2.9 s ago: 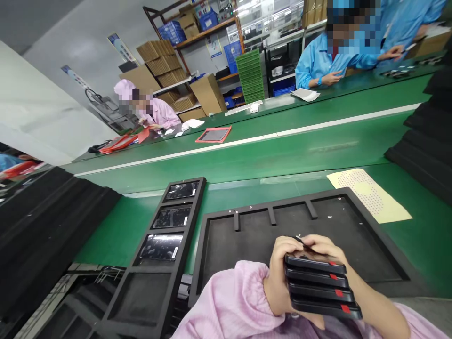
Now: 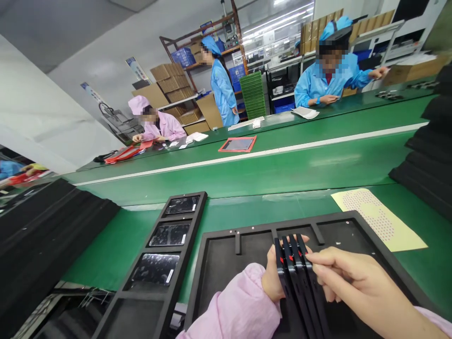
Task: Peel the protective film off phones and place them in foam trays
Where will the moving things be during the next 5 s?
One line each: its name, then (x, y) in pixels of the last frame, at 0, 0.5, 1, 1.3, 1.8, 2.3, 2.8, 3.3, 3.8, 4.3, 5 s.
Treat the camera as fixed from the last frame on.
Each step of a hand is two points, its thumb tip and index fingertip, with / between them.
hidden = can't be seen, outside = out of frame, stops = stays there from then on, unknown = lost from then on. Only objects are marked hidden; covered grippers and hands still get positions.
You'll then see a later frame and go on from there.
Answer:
black phone with protective film: (314, 287) (313, 285) (311, 274) (309, 276) (308, 275) (326, 266) (326, 319) outside outside outside outside
black phone with protective film: (305, 287) (305, 286) (306, 274) (304, 276) (304, 274) (319, 266) (324, 306) (329, 333) outside outside (332, 332)
black phone with protective film: (297, 288) (297, 288) (301, 275) (299, 277) (300, 275) (312, 267) (320, 293) (325, 320) (329, 336) outside (327, 317)
black phone with protective film: (288, 289) (289, 291) (296, 276) (294, 277) (295, 276) (298, 267) (316, 279) (320, 296) (321, 308) (322, 309) (321, 298)
right hand: (314, 262)/(305, 268) (304, 246)/(306, 256) (295, 246)/(292, 224) (294, 230)/(288, 226) (301, 230)/(294, 212) (319, 290)/(304, 295) (318, 327)/(316, 282) outside/(328, 312) outside/(330, 323) outside/(330, 326) outside/(326, 308)

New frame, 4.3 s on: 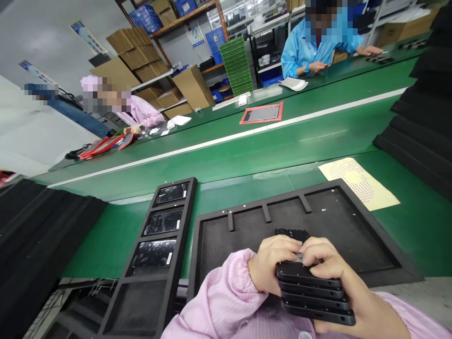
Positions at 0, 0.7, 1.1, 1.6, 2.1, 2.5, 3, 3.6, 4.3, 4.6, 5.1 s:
black phone with protective film: (318, 315) (316, 296) (322, 303) (306, 230) (305, 239) (305, 239) stops
black phone with protective film: (315, 302) (313, 284) (318, 291) (300, 231) (300, 241) stops
black phone with protective film: (311, 290) (309, 273) (314, 279) (295, 234) (294, 242) stops
black phone with protective film: (305, 267) (304, 259) (308, 264) (289, 236) (288, 243) stops
left hand: (304, 291)/(300, 263) (304, 282)/(299, 254) (314, 290)/(301, 253) (312, 243)/(309, 252) (280, 229)/(279, 193) (283, 213)/(283, 197) (282, 212)/(282, 195) (286, 218)/(283, 196) (288, 214)/(282, 198) (288, 222)/(283, 198) (289, 227)/(285, 196)
right hand: (315, 325)/(311, 280) (314, 304)/(309, 266) (318, 311)/(311, 270) (329, 210)/(319, 203) (289, 202)/(284, 198) (291, 208)/(285, 199) (290, 206)/(283, 198) (290, 211)/(282, 197) (288, 213)/(283, 199) (291, 219)/(283, 198) (293, 220)/(283, 196)

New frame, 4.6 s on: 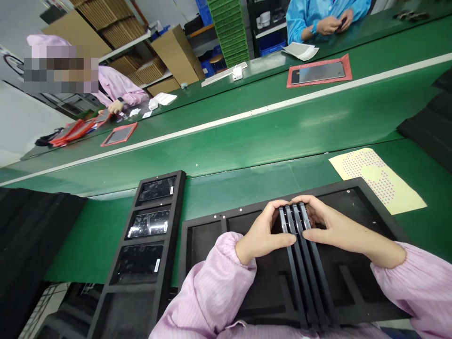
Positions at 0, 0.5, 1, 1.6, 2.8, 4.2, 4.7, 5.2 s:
black phone with protective film: (319, 262) (320, 260) (323, 261) (295, 267) (314, 265) outside outside outside
black phone with protective film: (311, 263) (313, 261) (314, 259) (303, 265) (322, 257) hidden hidden hidden
black phone with protective film: (303, 264) (305, 262) (306, 259) (312, 263) (329, 255) hidden hidden hidden
black phone with protective film: (295, 265) (296, 263) (298, 260) (320, 262) (335, 254) hidden hidden hidden
left hand: (299, 242)/(290, 205) (300, 250)/(293, 202) (301, 244)/(283, 198) outside/(301, 232) (324, 313)/(292, 232) outside outside/(303, 337) outside/(289, 337)
right hand: (300, 233)/(289, 203) (304, 236)/(290, 201) (303, 237)/(297, 195) (325, 312)/(310, 226) (306, 243)/(310, 201) unknown

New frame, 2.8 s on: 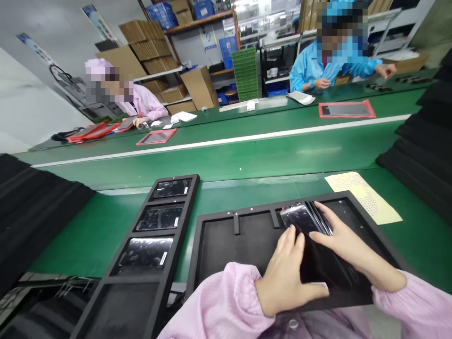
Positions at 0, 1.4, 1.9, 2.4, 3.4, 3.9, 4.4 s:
black phone with protective film: (314, 247) (310, 289) (317, 293) (310, 299) (310, 272) (277, 320) (284, 289)
black phone with protective film: (321, 245) hidden hidden hidden hidden (300, 338) hidden
black phone with protective film: (326, 243) hidden hidden hidden hidden (311, 336) hidden
black phone with protective film: (331, 241) hidden hidden hidden hidden (323, 334) hidden
left hand: (323, 291)/(296, 227) (308, 338)/(305, 287) outside/(308, 286) (299, 299)/(299, 277) (280, 246)/(288, 247) unknown

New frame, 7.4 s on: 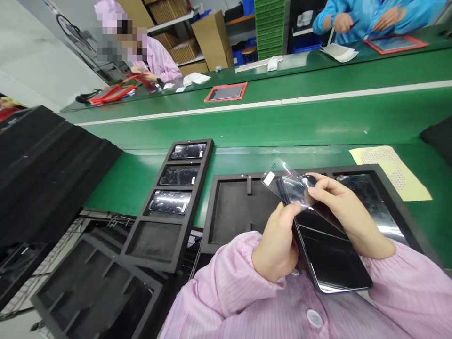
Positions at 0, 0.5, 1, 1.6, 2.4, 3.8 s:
black phone with protective film: (325, 240) (305, 259) (301, 240) (314, 229) (321, 193) (321, 193)
black phone with protective film: hidden (335, 272) (302, 242) (281, 222) (312, 248) (305, 243)
black phone with protective film: hidden (343, 272) (296, 239) (265, 218) (283, 228) hidden
right hand: (306, 187)/(317, 199) (298, 206)/(312, 222) (321, 196)/(317, 187) (314, 198)/(315, 200) (321, 194)/(311, 192) unknown

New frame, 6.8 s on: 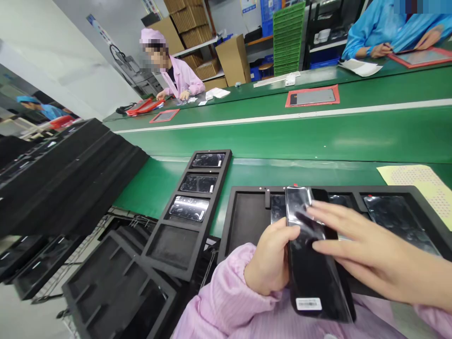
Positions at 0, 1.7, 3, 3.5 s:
black phone with protective film: (316, 254) (249, 225) stops
left hand: (306, 229)/(313, 225) (243, 222)/(236, 202) (250, 226)/(250, 217) (253, 240)/(253, 210)

